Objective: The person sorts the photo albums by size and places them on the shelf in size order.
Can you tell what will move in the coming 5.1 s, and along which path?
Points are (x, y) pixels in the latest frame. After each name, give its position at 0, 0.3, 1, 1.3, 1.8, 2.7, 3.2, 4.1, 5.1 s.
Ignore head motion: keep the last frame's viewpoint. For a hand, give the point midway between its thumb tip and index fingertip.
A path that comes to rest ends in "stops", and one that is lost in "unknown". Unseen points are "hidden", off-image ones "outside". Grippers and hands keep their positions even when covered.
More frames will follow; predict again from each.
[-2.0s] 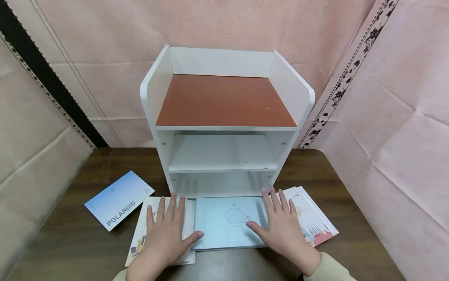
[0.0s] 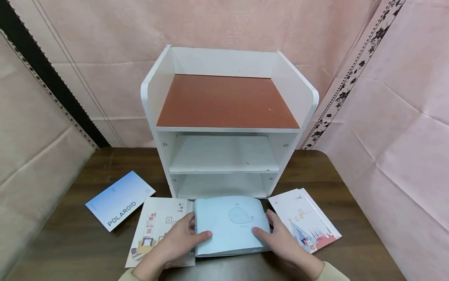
light blue whale photo album: (232, 225) (232, 227) (233, 229) (232, 226) (229, 223) (232, 214) (235, 201) (238, 174) (232, 143)
left hand: (205, 222) (205, 221) (208, 224) (206, 222) (201, 216) (198, 216) (193, 208) (187, 186) (179, 164)
right hand: (259, 218) (258, 219) (260, 217) (260, 217) (258, 222) (263, 212) (269, 202) (277, 187) (278, 158)

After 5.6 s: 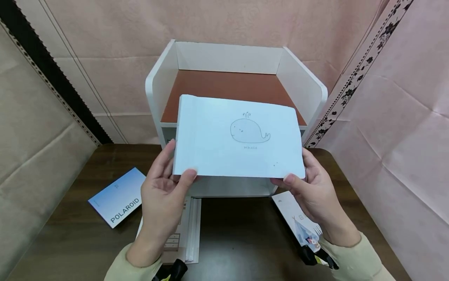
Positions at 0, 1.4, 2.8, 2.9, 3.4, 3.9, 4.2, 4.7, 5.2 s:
light blue whale photo album: (239, 137) (239, 115) (238, 102) stops
left hand: (182, 158) (188, 127) (191, 121) (190, 128) (195, 176) (184, 198) (174, 204) (165, 210) (160, 214)
right hand: (284, 159) (283, 139) (271, 132) (270, 138) (255, 171) (242, 191) (233, 199) (223, 209) (216, 218)

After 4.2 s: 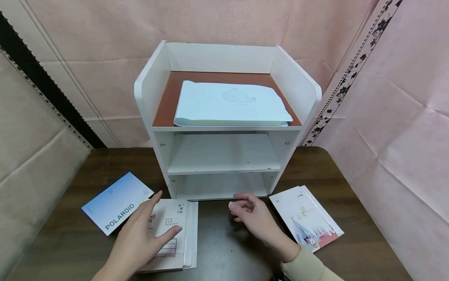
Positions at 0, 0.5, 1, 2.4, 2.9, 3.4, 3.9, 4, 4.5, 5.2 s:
white album with yellow armchair cover: (166, 233) (166, 233) (167, 234) (170, 236) (180, 241) (188, 243) (195, 234) (196, 231) (203, 217) (210, 201)
left hand: (169, 209) (160, 215) (156, 219) (155, 227) (159, 237) (163, 240) (170, 230) (171, 227) (182, 222) (192, 215)
right hand: (230, 201) (220, 211) (212, 221) (200, 229) (200, 233) (203, 232) (211, 221) (213, 219) (221, 206) (229, 193)

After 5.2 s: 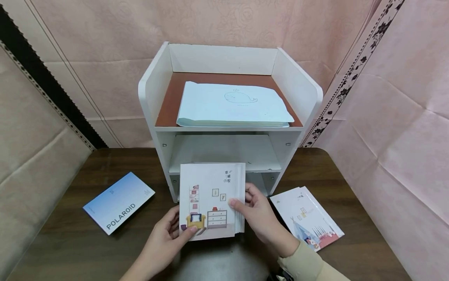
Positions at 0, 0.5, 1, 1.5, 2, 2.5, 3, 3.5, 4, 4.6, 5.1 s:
white album with yellow armchair cover: (212, 201) (213, 199) (213, 198) (210, 190) (209, 176) (210, 169) (209, 166) (209, 165) (207, 164) (203, 160) (202, 159)
left hand: (193, 215) (194, 214) (194, 213) (191, 207) (189, 192) (188, 184) (186, 181) (185, 183) (185, 179) stops
right hand: (230, 193) (231, 191) (231, 190) (229, 194) (228, 194) (229, 188) (229, 185) (229, 183) (228, 179) (224, 180) (221, 180)

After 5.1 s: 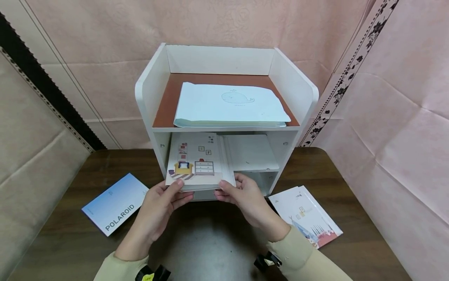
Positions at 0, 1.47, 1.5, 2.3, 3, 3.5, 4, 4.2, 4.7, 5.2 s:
left hand: (181, 178) (177, 170) (178, 170) (195, 191) (221, 208) (235, 214) (247, 219) (255, 225) (267, 227) (279, 228)
right hand: (219, 180) (214, 175) (215, 175) (248, 193) (275, 199) (293, 200) (302, 201) (305, 201) (309, 205) (311, 207)

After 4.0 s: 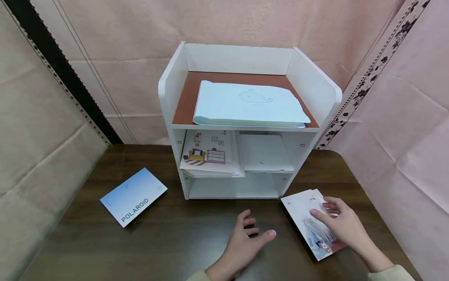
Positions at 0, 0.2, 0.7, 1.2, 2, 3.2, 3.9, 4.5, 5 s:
white album with blue tent cover: (317, 223) (317, 223) (317, 223) (315, 224) (310, 227) (295, 229) (286, 217) (279, 210) (276, 206)
left hand: (259, 220) (268, 226) (279, 229) (292, 230) (296, 237) (277, 240) (270, 230) (264, 226) (261, 222)
right hand: (316, 204) (319, 205) (324, 209) (325, 211) (320, 217) (305, 210) (302, 202) (297, 197) (293, 193)

